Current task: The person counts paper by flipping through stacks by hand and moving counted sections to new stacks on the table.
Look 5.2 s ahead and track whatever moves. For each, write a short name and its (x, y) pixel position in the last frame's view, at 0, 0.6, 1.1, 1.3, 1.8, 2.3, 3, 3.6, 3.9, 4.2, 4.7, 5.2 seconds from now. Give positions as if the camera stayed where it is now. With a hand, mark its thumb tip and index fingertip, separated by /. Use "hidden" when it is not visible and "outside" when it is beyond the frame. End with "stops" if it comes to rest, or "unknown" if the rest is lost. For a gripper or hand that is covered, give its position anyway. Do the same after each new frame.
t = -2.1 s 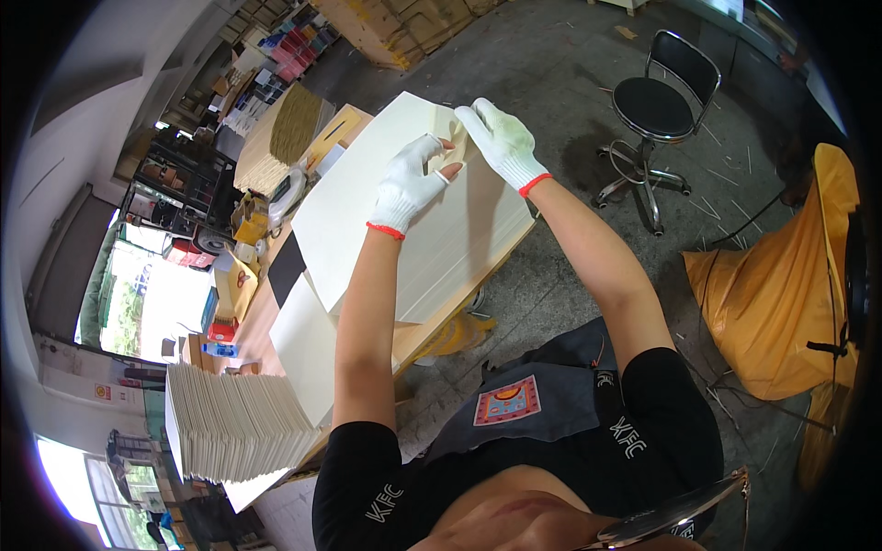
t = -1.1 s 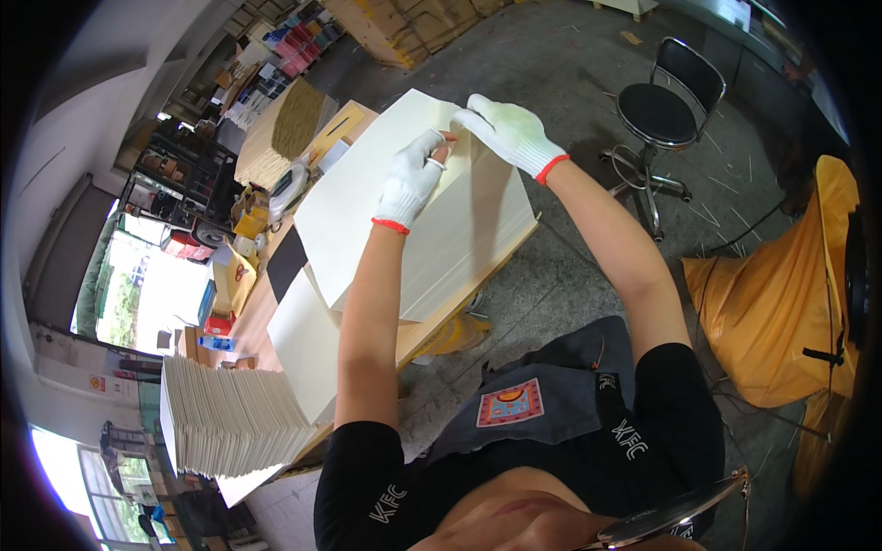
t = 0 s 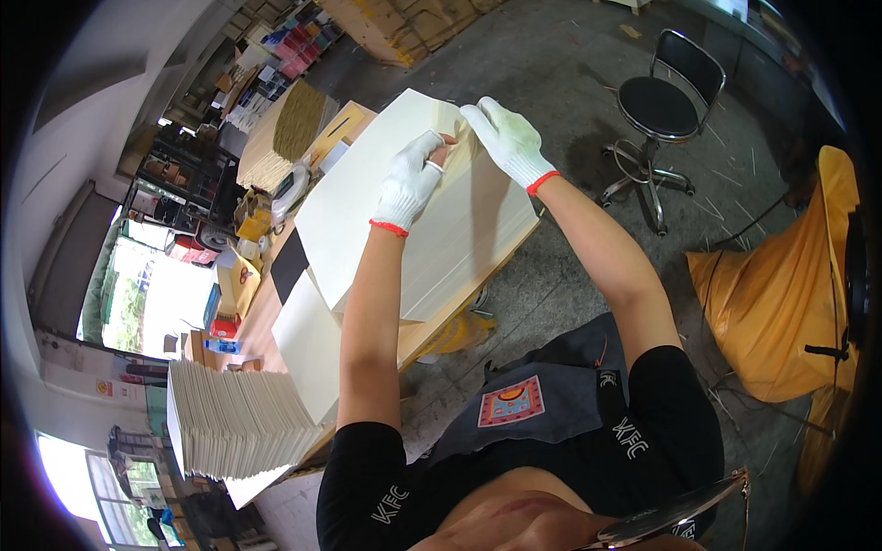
right hand: (464, 110)/(480, 122) (463, 112)/(479, 123) (463, 111)/(479, 124) (465, 112)/(481, 124) (465, 112)/(481, 123) (465, 114)/(482, 124) (462, 110)/(480, 126) (466, 114)/(479, 124) (466, 114)/(480, 125) (466, 114)/(479, 126) (473, 132)/(498, 126) (468, 109)/(478, 125)

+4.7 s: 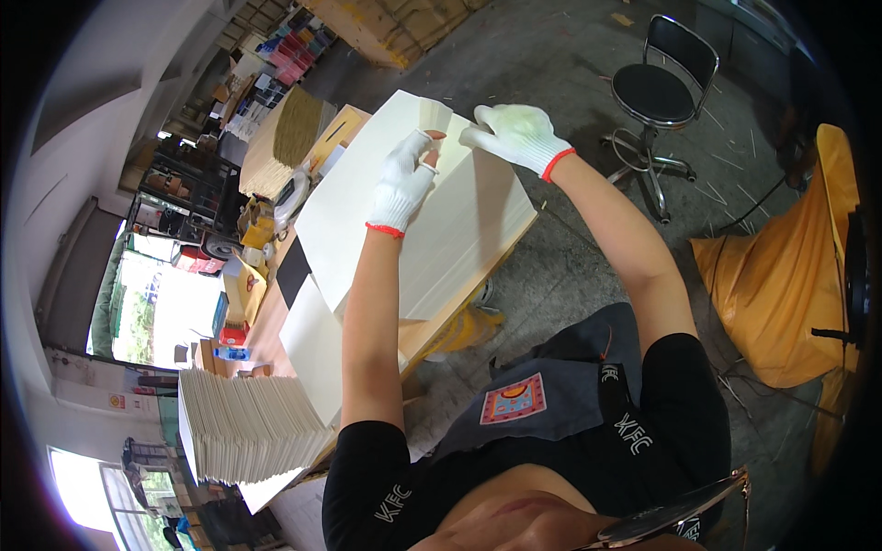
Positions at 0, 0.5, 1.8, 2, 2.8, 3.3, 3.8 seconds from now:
right hand: (464, 130)/(489, 122) (457, 107)/(470, 122) (457, 111)/(473, 123) (453, 112)/(469, 125) (455, 112)/(471, 124) (463, 104)/(478, 124) (461, 112)/(478, 124)

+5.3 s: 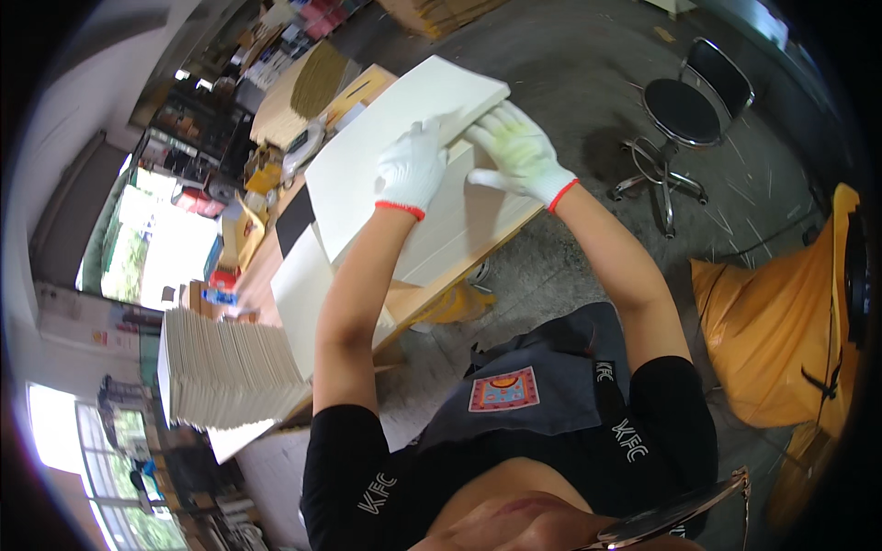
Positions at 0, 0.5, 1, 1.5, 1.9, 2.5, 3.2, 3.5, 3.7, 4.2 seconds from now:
bundle of white paper sheets: (383, 147) (234, 191) (252, 239) (270, 269) (309, 281) (318, 296) stops
left hand: (436, 155)/(433, 124) (200, 203)/(196, 193) (209, 282)/(212, 265) (244, 302)/(204, 298) (302, 340)/(290, 334) (325, 371)/(313, 359) (324, 374)/(312, 362) stops
right hand: (474, 171)/(465, 124) (473, 171)/(464, 121) (366, 272)/(335, 226) (292, 270)/(282, 239) (330, 290)/(345, 256) (377, 322)/(355, 301) (381, 315)/(355, 304) (380, 314)/(357, 305) (379, 315)/(357, 305) (389, 309)/(357, 305)

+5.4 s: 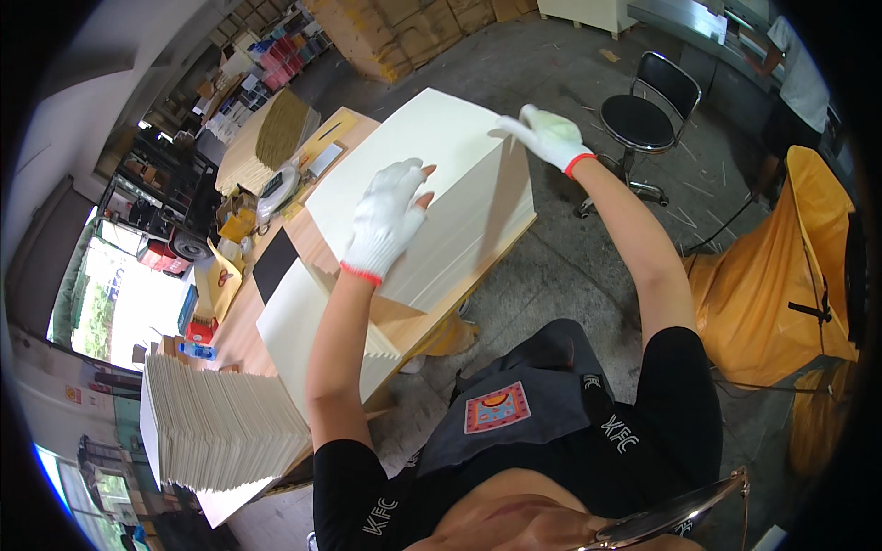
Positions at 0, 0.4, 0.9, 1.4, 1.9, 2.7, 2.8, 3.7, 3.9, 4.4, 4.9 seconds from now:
left hand: (426, 198)/(428, 169) (456, 149)/(465, 132) (466, 149)/(467, 135) (465, 145)/(465, 123) (475, 154)/(472, 133) (474, 150)/(472, 135) (467, 143)/(467, 128) (465, 143)/(467, 128) (473, 156)/(469, 139) (468, 146)/(471, 133) (467, 143)/(468, 131)
right hand: (502, 124)/(529, 128) (469, 112)/(488, 118) (487, 105)/(488, 118) (483, 107)/(491, 124) stops

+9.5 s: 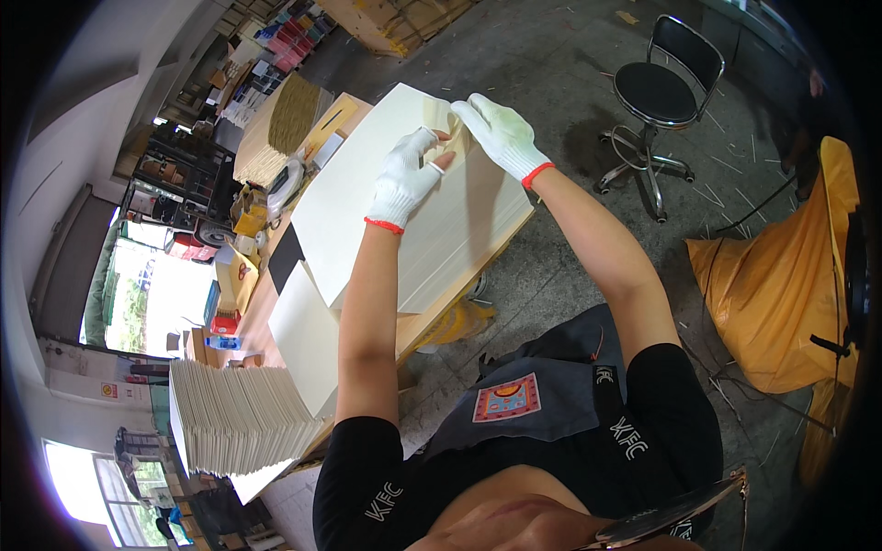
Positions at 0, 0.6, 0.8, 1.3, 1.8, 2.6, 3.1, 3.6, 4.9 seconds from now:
bundle of white paper sheets: (368, 179) (368, 179) (369, 179) (368, 179) (369, 179) (367, 178) (369, 179) (367, 179) (229, 299)
left hand: (444, 154)/(442, 139) (440, 150)/(443, 134) (444, 156)/(441, 139) (442, 152)/(443, 131) (445, 157)/(444, 140) (444, 154)/(444, 136) (448, 160)/(445, 140) (440, 162)/(423, 110) (207, 336)/(206, 317)
right hand: (456, 107)/(472, 119) (455, 106)/(471, 121) (456, 106)/(473, 120) (455, 107)/(472, 122) (457, 107)/(472, 121) (456, 108)/(470, 121) (458, 108)/(473, 121) (464, 202)/(452, 161) (357, 315)/(331, 269)

